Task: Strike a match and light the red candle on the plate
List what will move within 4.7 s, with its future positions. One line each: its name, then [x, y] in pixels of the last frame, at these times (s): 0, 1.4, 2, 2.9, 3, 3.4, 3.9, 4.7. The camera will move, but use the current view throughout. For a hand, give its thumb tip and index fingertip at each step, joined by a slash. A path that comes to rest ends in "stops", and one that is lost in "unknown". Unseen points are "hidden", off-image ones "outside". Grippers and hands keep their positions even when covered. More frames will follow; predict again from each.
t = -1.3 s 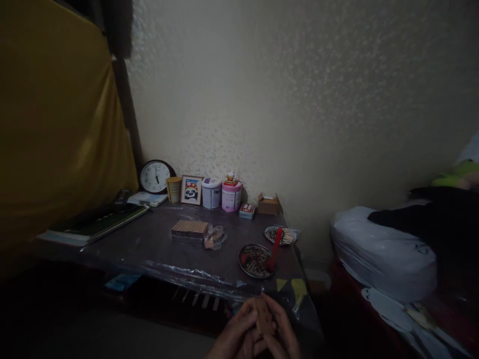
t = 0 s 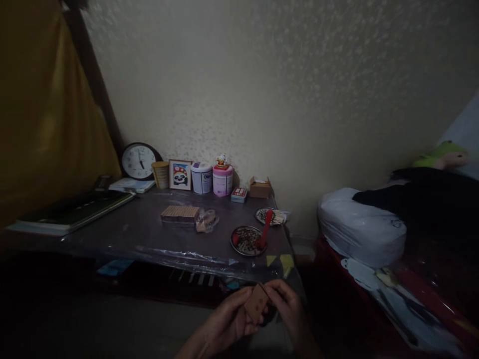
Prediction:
small brown matchbox: [257, 303] [246, 309] [244, 310] [244, 314] [244, 315] [245, 315] [245, 321] [245, 321]
left hand: [250, 288]/[263, 292] [249, 295]/[258, 295] [249, 298]/[258, 298] [250, 301]/[258, 303] [250, 301]/[258, 305] [250, 303]/[258, 304] [252, 311]/[258, 307] [249, 313]/[256, 307]
right hand: [266, 286]/[265, 292] [259, 302]/[256, 306] [257, 305]/[254, 308] [257, 311]/[254, 314] [257, 311]/[254, 315] [257, 311]/[254, 314] [258, 317]/[256, 322] [259, 320]/[256, 324]

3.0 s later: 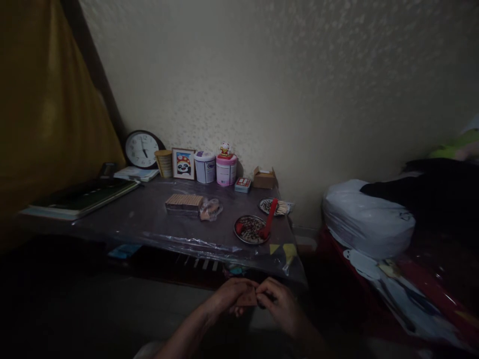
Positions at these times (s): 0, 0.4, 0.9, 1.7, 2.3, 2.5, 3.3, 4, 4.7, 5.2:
small brown matchbox: [247, 298] [248, 298] [248, 303] [247, 303] [248, 299] [249, 299] [250, 289] [247, 278] [247, 273] [247, 271]
left hand: [253, 286]/[260, 289] [253, 287]/[260, 288] [255, 295]/[261, 292] [252, 296]/[259, 291] [252, 291]/[256, 285] [252, 291]/[257, 286] [255, 281]/[257, 280] [247, 271]/[249, 263] [244, 268]/[247, 252] [244, 267]/[247, 253]
right hand: [259, 295]/[257, 298] [260, 295]/[257, 297] [260, 300]/[258, 304] [261, 302]/[258, 306] [260, 297]/[256, 299] [260, 297]/[257, 300] [268, 293]/[264, 296] [254, 288]/[257, 291] [250, 292]/[250, 298] [250, 289]/[249, 292]

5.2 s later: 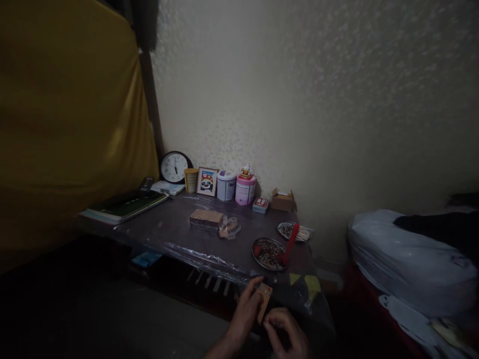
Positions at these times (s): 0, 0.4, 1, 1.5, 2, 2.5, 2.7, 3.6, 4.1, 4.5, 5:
small brown matchbox: [263, 301] [264, 301] [264, 302] [264, 305] [265, 305] [270, 305] [271, 304] [276, 299] stops
left hand: [261, 296]/[264, 280] [261, 296]/[264, 282] [260, 295]/[261, 284] [261, 296]/[261, 290] [262, 293]/[261, 293] [270, 290]/[267, 293] [270, 289]/[269, 286] [283, 313]/[278, 291] stops
right hand: [269, 323]/[267, 326] [270, 323]/[268, 330] [265, 326]/[263, 328] [269, 324]/[267, 327] [276, 320]/[272, 320] [281, 316]/[277, 314] [281, 316]/[278, 315] [290, 312]/[288, 309] stops

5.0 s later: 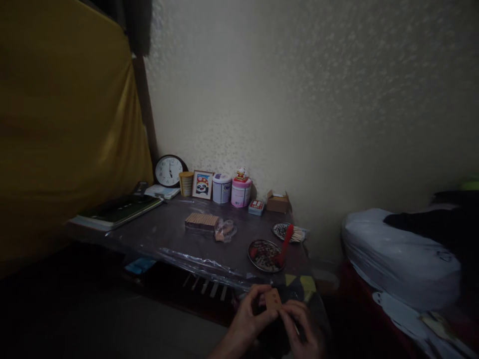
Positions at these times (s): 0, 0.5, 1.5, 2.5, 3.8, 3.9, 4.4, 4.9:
wooden matchstick: hidden hidden [300, 303] [298, 301] [302, 309] [289, 301] [302, 291] [297, 311]
left hand: [277, 315]/[272, 291] [277, 316]/[273, 291] [270, 308]/[271, 289] [261, 312]/[265, 298] [272, 308]/[272, 300] [273, 308]/[273, 299] [268, 304]/[268, 299] [272, 303]/[271, 297]
right hand: [285, 313]/[282, 312] [284, 312]/[282, 311] [298, 303]/[293, 299] [306, 304]/[297, 296] [303, 316]/[296, 308] [300, 315]/[293, 308] [311, 299]/[305, 296] [302, 319]/[295, 309]

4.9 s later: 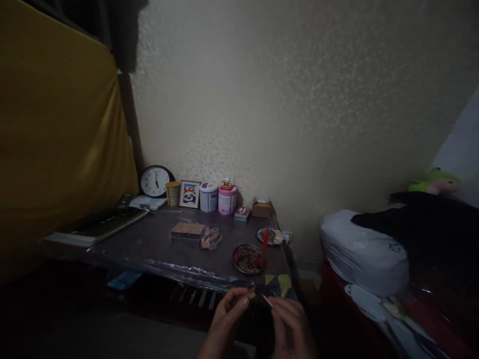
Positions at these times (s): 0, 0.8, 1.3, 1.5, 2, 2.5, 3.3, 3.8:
small brown matchbox: [249, 295] [234, 289] [226, 280] [226, 272] [230, 255] [225, 256] stops
wooden matchstick: [267, 300] [276, 279] [280, 262] [282, 256] [285, 242] [281, 231] [277, 230] [274, 230]
left hand: [247, 297]/[248, 292] [231, 293]/[234, 289] [222, 281]/[224, 279] [221, 273]/[225, 270] [227, 255]/[229, 254] [224, 258]/[226, 255] stops
right hand: [271, 306]/[265, 299] [286, 285]/[282, 284] unknown

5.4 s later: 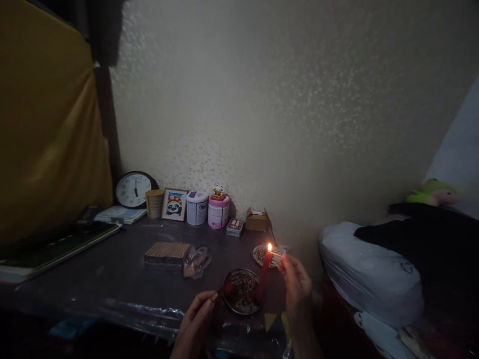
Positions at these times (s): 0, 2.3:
wooden matchstick: [276, 254] [293, 271]
right hand: [285, 259]/[283, 259] [299, 269]/[298, 275]

